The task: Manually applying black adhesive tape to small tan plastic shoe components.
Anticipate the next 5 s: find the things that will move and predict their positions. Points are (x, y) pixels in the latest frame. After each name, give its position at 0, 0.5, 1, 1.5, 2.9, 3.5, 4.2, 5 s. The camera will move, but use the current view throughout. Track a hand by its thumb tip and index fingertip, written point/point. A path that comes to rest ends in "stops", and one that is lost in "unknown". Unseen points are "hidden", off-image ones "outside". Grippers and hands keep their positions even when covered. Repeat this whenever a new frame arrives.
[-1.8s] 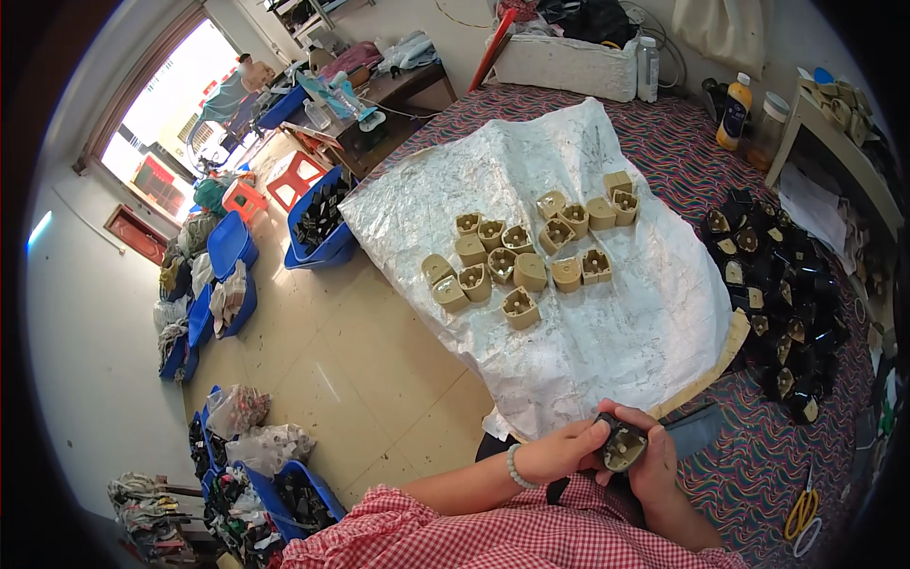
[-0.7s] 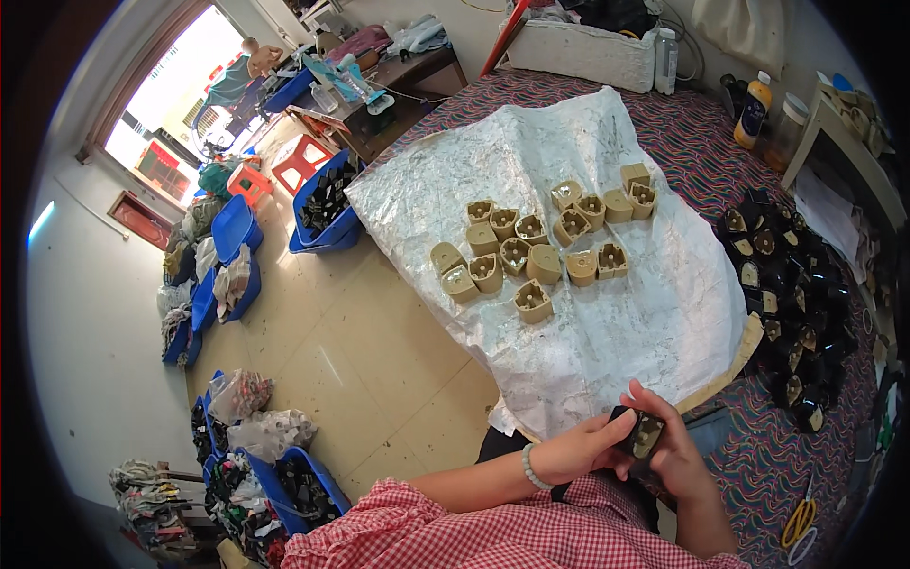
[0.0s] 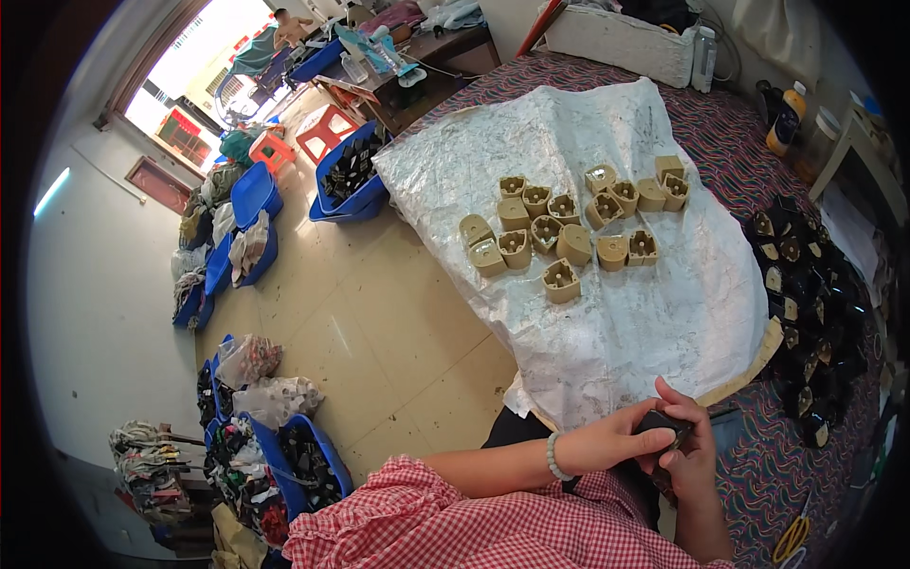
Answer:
black-wrapped tan shoe heel: (661, 432) (672, 415) (657, 429) (662, 443) (669, 413) (668, 410) (662, 407) (686, 393)
left hand: (668, 430)/(679, 422) (670, 443)/(695, 384) (648, 448)/(681, 384) (651, 469)/(702, 413) (661, 426)/(683, 366) (658, 421)/(680, 367) (655, 420)/(669, 364) (670, 417)/(678, 364)
right hand: (664, 458)/(670, 407) (707, 417)/(700, 387) (669, 432)/(667, 398) (688, 450)/(653, 413) (669, 433)/(651, 406) (665, 430)/(649, 401) (673, 427)/(644, 405) (693, 408)/(676, 384)

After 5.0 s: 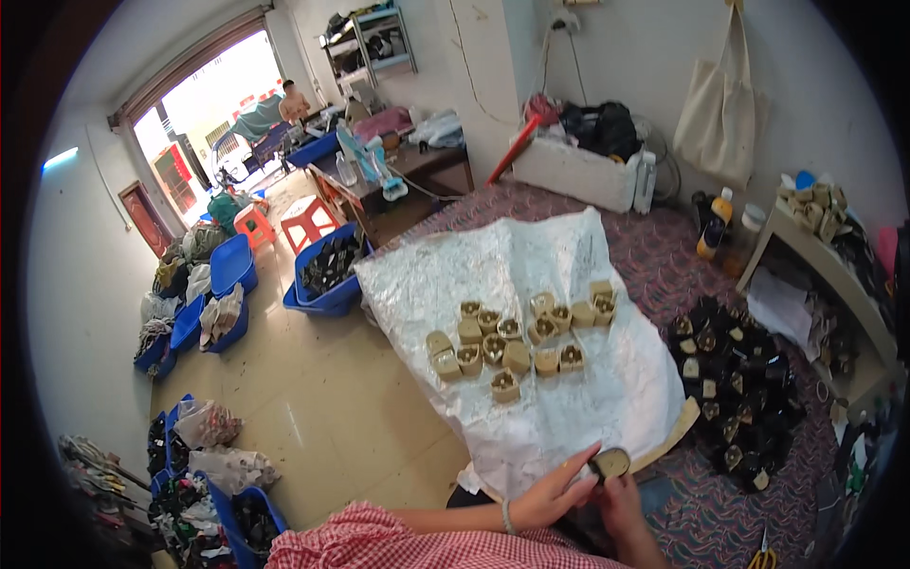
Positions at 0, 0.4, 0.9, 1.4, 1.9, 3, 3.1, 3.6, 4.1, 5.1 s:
black-wrapped tan shoe heel: (610, 464) (603, 473) (563, 478) (566, 481) (569, 481) hidden hidden hidden hidden hidden
left hand: (595, 482)/(600, 442) (596, 475)/(613, 443) (558, 461)/(579, 443) (544, 513)/(599, 469) (550, 506)/(595, 460) (579, 523)/(602, 505) (578, 525)/(602, 508) (276, 357)/(275, 310) (637, 541)/(661, 512) (605, 509)/(621, 482)
right hand: (615, 474)/(603, 459) (603, 488)/(589, 474) (558, 488)/(554, 485) (576, 487)/(568, 514) (594, 472)/(554, 499) (656, 491)/(665, 470) (611, 522)/(619, 496) (647, 513)/(668, 485) (699, 482)/(699, 478) (625, 494)/(634, 491)

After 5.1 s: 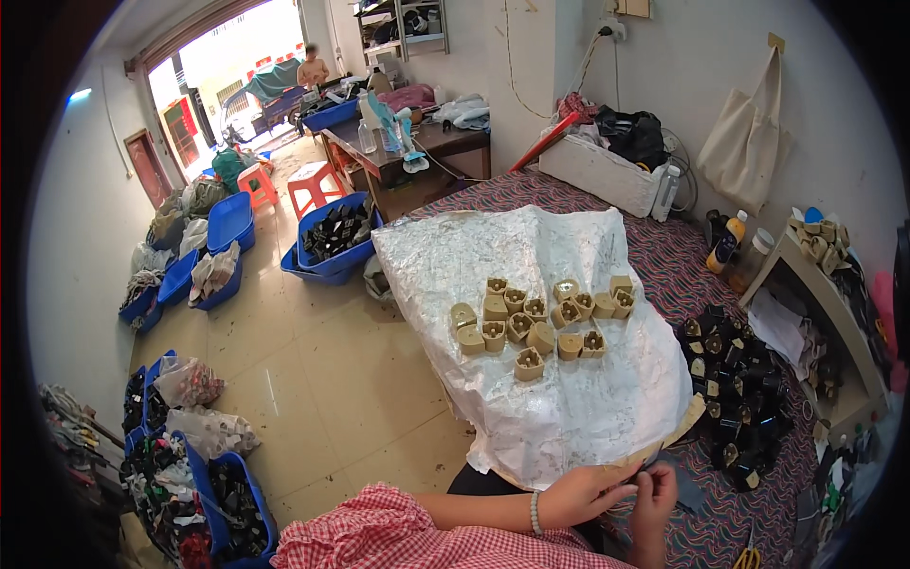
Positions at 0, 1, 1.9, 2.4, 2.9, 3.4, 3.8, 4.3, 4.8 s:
tan plastic shoe heel: (529, 364) (529, 364) (509, 353) (539, 404) (567, 437) stops
glossy black adhesive strip: (654, 467) (739, 510) (567, 444) (587, 468) (624, 469) (617, 453) stops
glossy black adhesive strip: hidden (672, 498) (708, 498) stops
left hand: (624, 489)/(638, 464) (655, 480)/(660, 438) (518, 368)/(505, 345) (524, 406)/(537, 384) (559, 444)/(565, 418) stops
right hand: (638, 478)/(645, 475) (758, 518)/(762, 497) (542, 438)/(541, 436) (564, 453)/(561, 447) (590, 459)/(588, 453) (587, 445)/(590, 443) (582, 445)/(589, 441) (581, 447)/(584, 444) (589, 444)/(587, 445)

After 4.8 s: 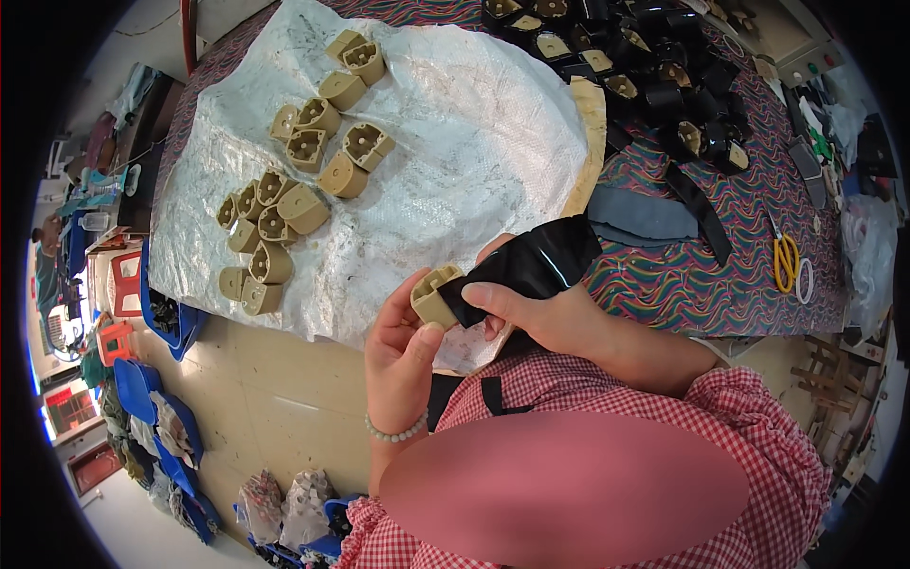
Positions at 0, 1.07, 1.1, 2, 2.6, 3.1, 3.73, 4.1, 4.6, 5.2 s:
tan plastic shoe heel: (439, 297) (478, 336) (474, 327) (467, 323) (469, 317) (468, 312) (456, 316) (457, 332) (487, 325) (473, 289)
glossy black adhesive strip: (526, 266) (576, 310) (577, 316) (504, 304) (496, 314) (474, 300) (454, 315) (460, 331) (501, 319) (481, 279)
left hand: (433, 329)/(425, 272) (506, 367)/(440, 280) (504, 358)/(430, 279) (503, 358)/(446, 251) (506, 351)/(466, 276) (487, 350)/(460, 262) (465, 346)/(439, 281) (481, 377)/(454, 326) (505, 359)/(501, 292) (499, 301)/(484, 249)
right hand: (471, 293)/(475, 285) (520, 327)/(515, 305) (523, 327)/(518, 304) (496, 316)/(487, 290) (515, 303)/(500, 294) (491, 321)/(493, 308) (508, 335)/(515, 302) (504, 357)/(502, 303) (522, 339)/(477, 285) (530, 345)/(519, 273)

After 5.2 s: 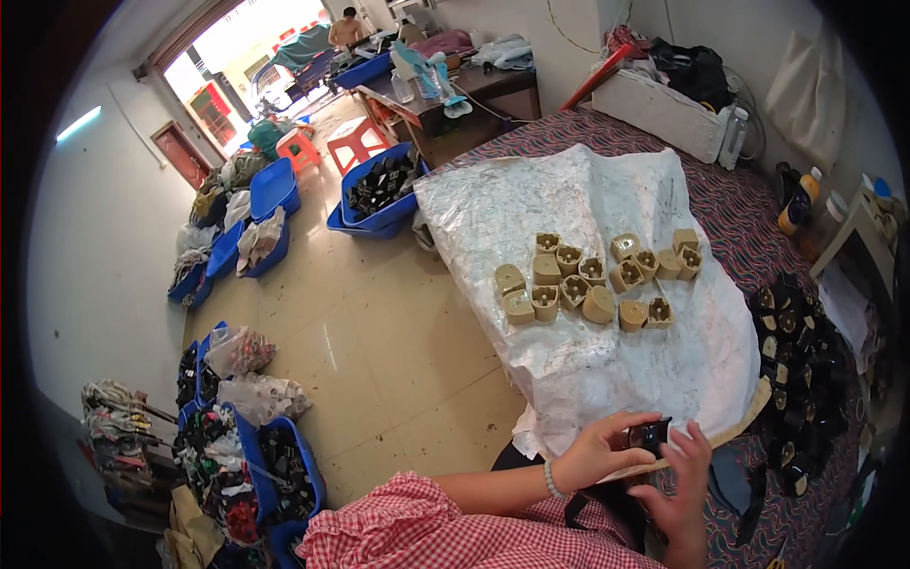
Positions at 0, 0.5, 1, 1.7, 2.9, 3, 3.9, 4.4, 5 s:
tan plastic shoe heel: (650, 435) (647, 456) (652, 451) (650, 460) (639, 479) (645, 476) (637, 463) (627, 480) (625, 480)
glossy black adhesive strip: (650, 435) (643, 456) (652, 451) (637, 458) (632, 470) (638, 467) (633, 457) (625, 468) (616, 480)
left hand: (643, 454)/(658, 424) (635, 440)/(659, 429) (647, 435)/(667, 431) (634, 434)/(663, 432) (644, 456)/(638, 493) (644, 452)/(641, 491) (634, 452)/(645, 466) (619, 507)/(653, 462) (627, 496)/(658, 448)
right hand: (640, 486)/(675, 446) (635, 480)/(675, 427) (646, 470)/(687, 426) (625, 482)/(672, 427) (670, 475)/(651, 451) (670, 473)/(654, 448) (637, 476)/(640, 443) (635, 497)/(639, 468) (615, 497)/(611, 481)

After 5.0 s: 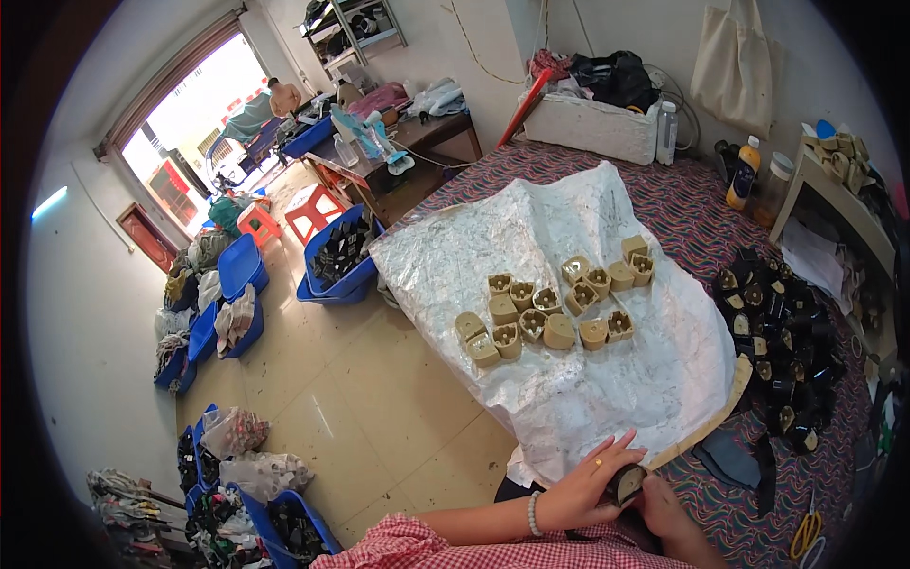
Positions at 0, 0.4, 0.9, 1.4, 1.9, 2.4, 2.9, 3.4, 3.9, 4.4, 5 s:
tan plastic shoe heel: (626, 484) (621, 461) (603, 478) (600, 499) (706, 420) (745, 367) stops
glossy black adhesive strip: (616, 486) (631, 447) (590, 480) (592, 491) (707, 416) (746, 370) stops
glossy black adhesive strip: (766, 472) (766, 472) (766, 472) (766, 472) (766, 472) (769, 458) (778, 460) (783, 467) (726, 475) (718, 488) (744, 515)
left hand: (629, 499)/(645, 448) (624, 457)/(640, 413) (620, 500)/(648, 443) (599, 521)/(647, 465) (650, 507)/(666, 425) (660, 504)/(688, 481) (702, 495)/(720, 473) (697, 532)/(720, 515) (694, 478)/(701, 481) (689, 499)/(710, 475) (703, 522)/(714, 514)
right hand: (618, 502)/(610, 489) (630, 470)/(628, 465) (638, 474)/(622, 493) (659, 463)/(611, 512) (726, 421)/(725, 406) (764, 472)/(777, 464) (773, 486)/(790, 472) (768, 491)/(779, 492) (726, 517)/(732, 504) (713, 503)/(716, 497) (715, 533)/(723, 528)

